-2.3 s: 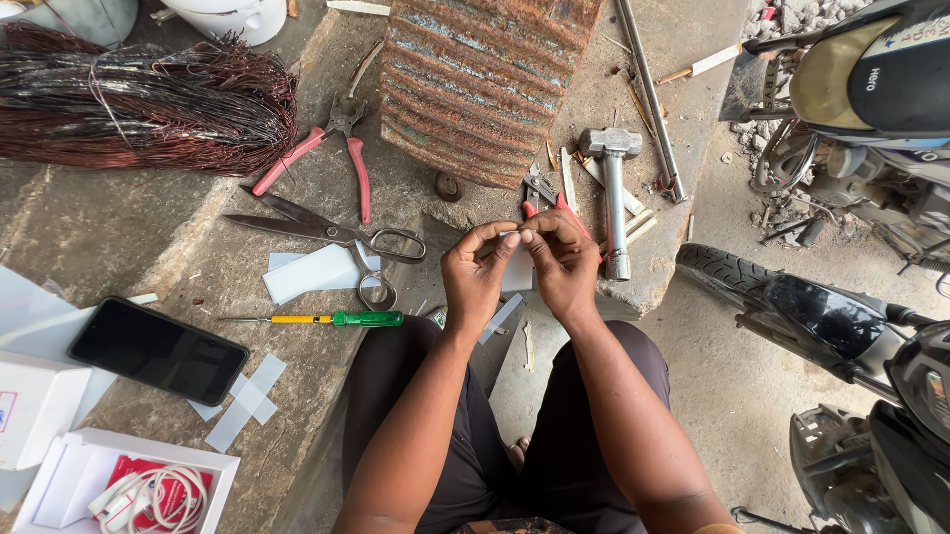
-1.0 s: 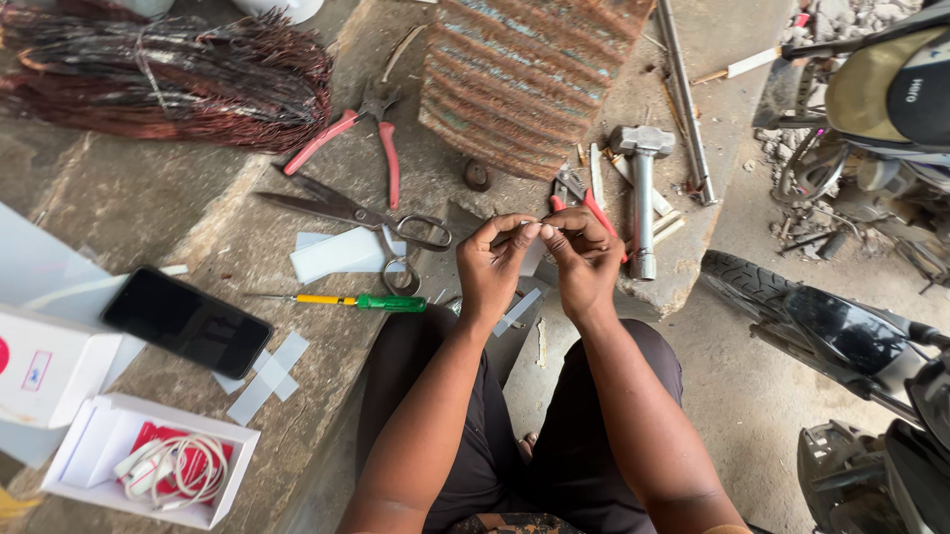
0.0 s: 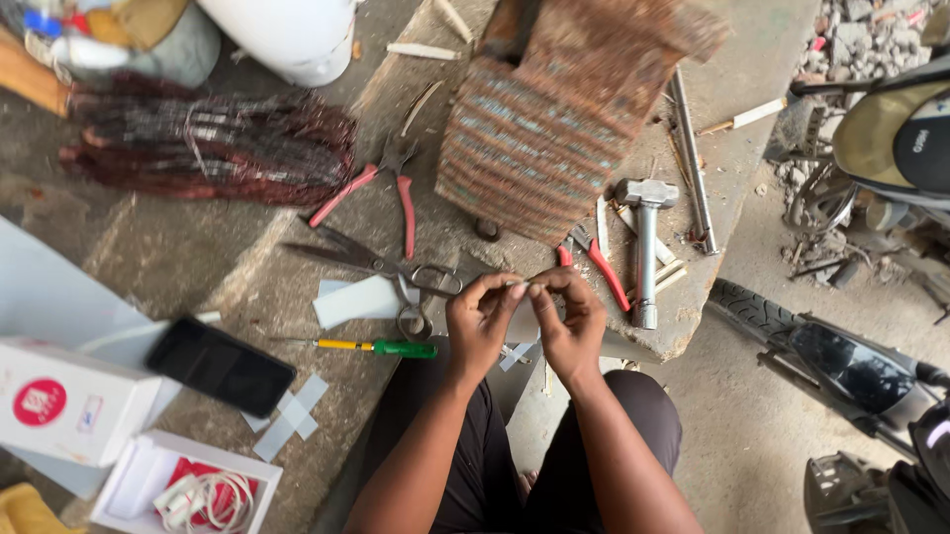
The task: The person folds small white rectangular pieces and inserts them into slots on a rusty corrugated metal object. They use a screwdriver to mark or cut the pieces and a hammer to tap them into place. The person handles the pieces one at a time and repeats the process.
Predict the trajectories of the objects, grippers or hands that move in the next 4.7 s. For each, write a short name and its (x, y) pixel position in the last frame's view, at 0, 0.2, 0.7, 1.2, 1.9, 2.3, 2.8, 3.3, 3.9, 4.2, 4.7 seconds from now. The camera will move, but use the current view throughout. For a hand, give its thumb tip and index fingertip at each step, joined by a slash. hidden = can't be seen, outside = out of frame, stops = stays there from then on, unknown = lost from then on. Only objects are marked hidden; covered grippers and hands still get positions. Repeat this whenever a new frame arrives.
small white rectangular plastic piece: (522, 319) (514, 334) (415, 405) (346, 388) (349, 343) stops
green-handled screwdriver with yellow shaft: (361, 346) (361, 346) (361, 346) (379, 350) (468, 399) stops
left hand: (517, 290)/(518, 283) (509, 307)/(508, 303) (416, 372)/(415, 362) (320, 375)/(360, 376) (377, 408)/(378, 365) (382, 411)/(383, 371) (386, 398)/(382, 371) (377, 395)/(381, 372) stops
right hand: (532, 291)/(535, 291) (522, 308)/(525, 308) (439, 374)/(441, 372) (380, 365)/(368, 347) (461, 400)/(426, 372) (459, 403)/(420, 371) (454, 411)/(417, 375) (458, 404)/(423, 366) (460, 406)/(418, 372) (460, 405)/(418, 372) (457, 401)/(423, 361)

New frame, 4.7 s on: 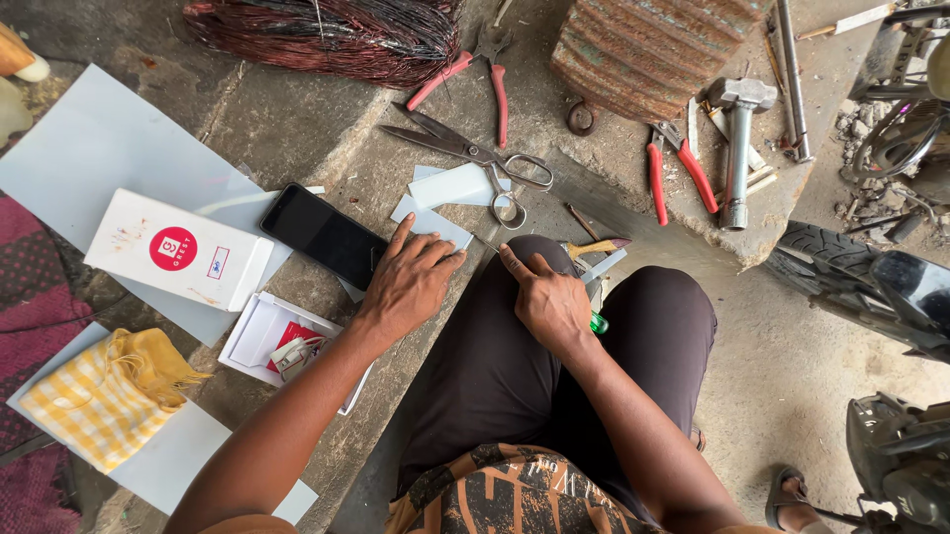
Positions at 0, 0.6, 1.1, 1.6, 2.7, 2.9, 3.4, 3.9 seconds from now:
small white rectangular plastic piece: (433, 224) (432, 221) (404, 211) (423, 211) (422, 214) (424, 213) (420, 214) (424, 235)
green-handled screwdriver with yellow shaft: (540, 282) (543, 282) (537, 286) (535, 288) (536, 291) (539, 294) (536, 309) (495, 365)
left hand: (447, 273)/(457, 255) (443, 273)/(456, 251) (447, 250)/(473, 212) (448, 249)/(480, 209) (432, 248)/(467, 199) (429, 248)/(467, 199) (440, 254)/(466, 203) (453, 294)/(455, 275)
right hand: (530, 289)/(502, 246) (531, 285)/(500, 244) (528, 290)/(490, 254) (525, 290)/(486, 260) (523, 291)/(487, 258) (523, 293)/(487, 261) (527, 307)/(489, 268) (475, 270)/(477, 258)

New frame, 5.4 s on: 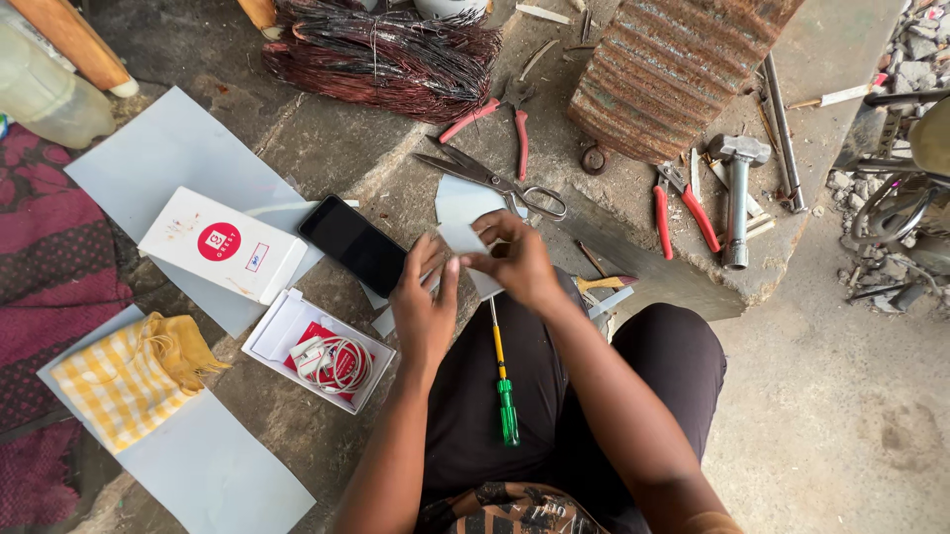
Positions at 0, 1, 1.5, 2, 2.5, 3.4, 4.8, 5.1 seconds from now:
small white rectangular plastic piece: (471, 258) (555, 303) (556, 305) (556, 302) (552, 306) (552, 298) (559, 290) (559, 300)
left hand: (454, 260)/(430, 234) (554, 266)/(553, 251) (559, 268)/(560, 252) (560, 272)/(563, 258) (562, 279)/(560, 258) (559, 270)/(558, 260) (563, 274)/(561, 264) (557, 272)/(560, 269)
right hand: (464, 260)/(474, 232) (566, 269)/(568, 255) (574, 268)/(573, 261) (573, 276)/(570, 266) (571, 275)/(573, 268) (569, 277)/(569, 268) (579, 279)/(581, 268) (575, 274)/(577, 274)

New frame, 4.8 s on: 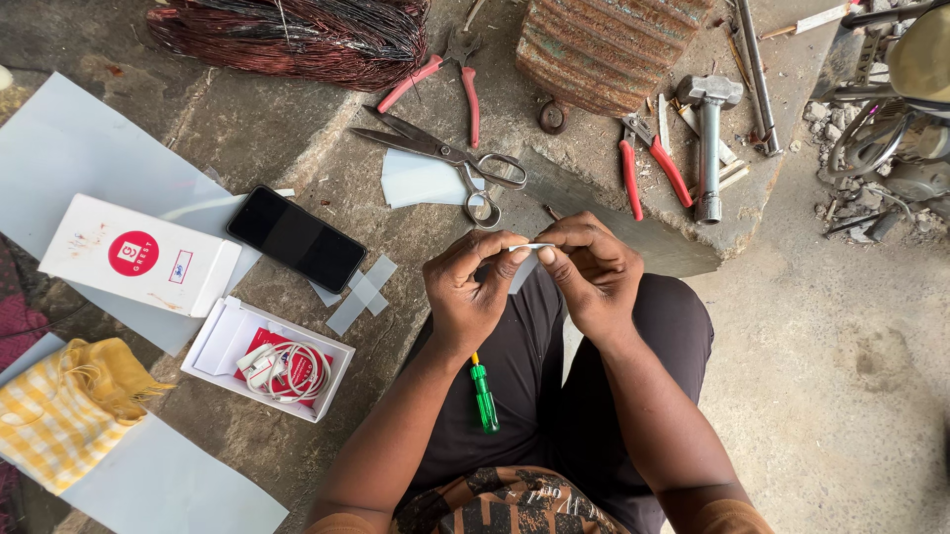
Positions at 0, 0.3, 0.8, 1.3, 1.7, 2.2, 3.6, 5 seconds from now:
small white rectangular plastic piece: (522, 268) (523, 279) (523, 277) (523, 271) (518, 273) (518, 276) (507, 273) (398, 232)
green-handled screwdriver with yellow shaft: (475, 357) (475, 357) (475, 357) (475, 357) (475, 357) (475, 357) (475, 357) (508, 296)
left hand: (524, 251)/(521, 241) (519, 250)/(522, 245) (522, 253)/(521, 248) (521, 257)/(522, 249) (519, 255)/(516, 243) (519, 254)/(518, 245) (504, 253)/(510, 247) (437, 294)/(426, 260)
right hand: (543, 254)/(544, 243) (539, 250)/(541, 249) (536, 252)/(541, 249) (533, 254)/(537, 250) (531, 257)/(536, 249) (533, 257)/(535, 247) (523, 256)/(526, 253) (488, 295)/(451, 260)

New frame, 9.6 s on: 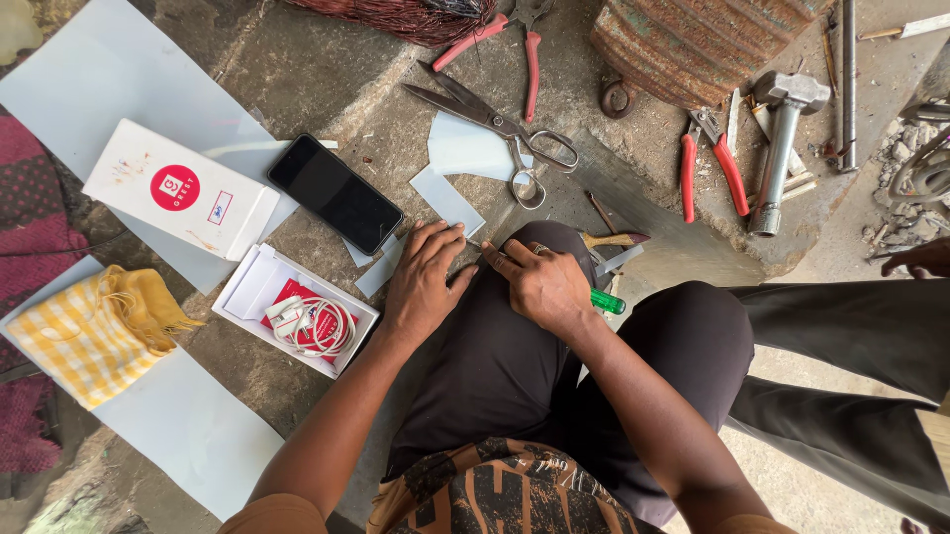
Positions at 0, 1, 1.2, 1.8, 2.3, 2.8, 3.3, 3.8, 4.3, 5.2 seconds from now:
small white rectangular plastic piece: (447, 200) (439, 200) (439, 198) (440, 200) (440, 200) (438, 201) (451, 235) (541, 249) (615, 267) (686, 272)
green-handled screwdriver with yellow shaft: (548, 274) (550, 273) (550, 273) (553, 271) (548, 273) (551, 271) (476, 206) (462, 212) stops
left hand: (474, 268)/(462, 237) (476, 262)/(460, 207) (476, 259)/(461, 208) (476, 262)/(457, 207) (474, 261)/(458, 208) (475, 259)/(465, 218) (463, 269)/(447, 269) (524, 240)/(504, 227) (587, 269)/(587, 249) (659, 266)/(649, 260)
right hand: (518, 275)/(483, 244) (521, 268)/(489, 234) (518, 266)/(485, 235) (520, 259)/(495, 229) (516, 271)/(484, 241) (516, 265)/(491, 240) (497, 226)/(462, 175) (549, 264)/(557, 212) (615, 292)/(632, 243) (677, 295)/(701, 252)

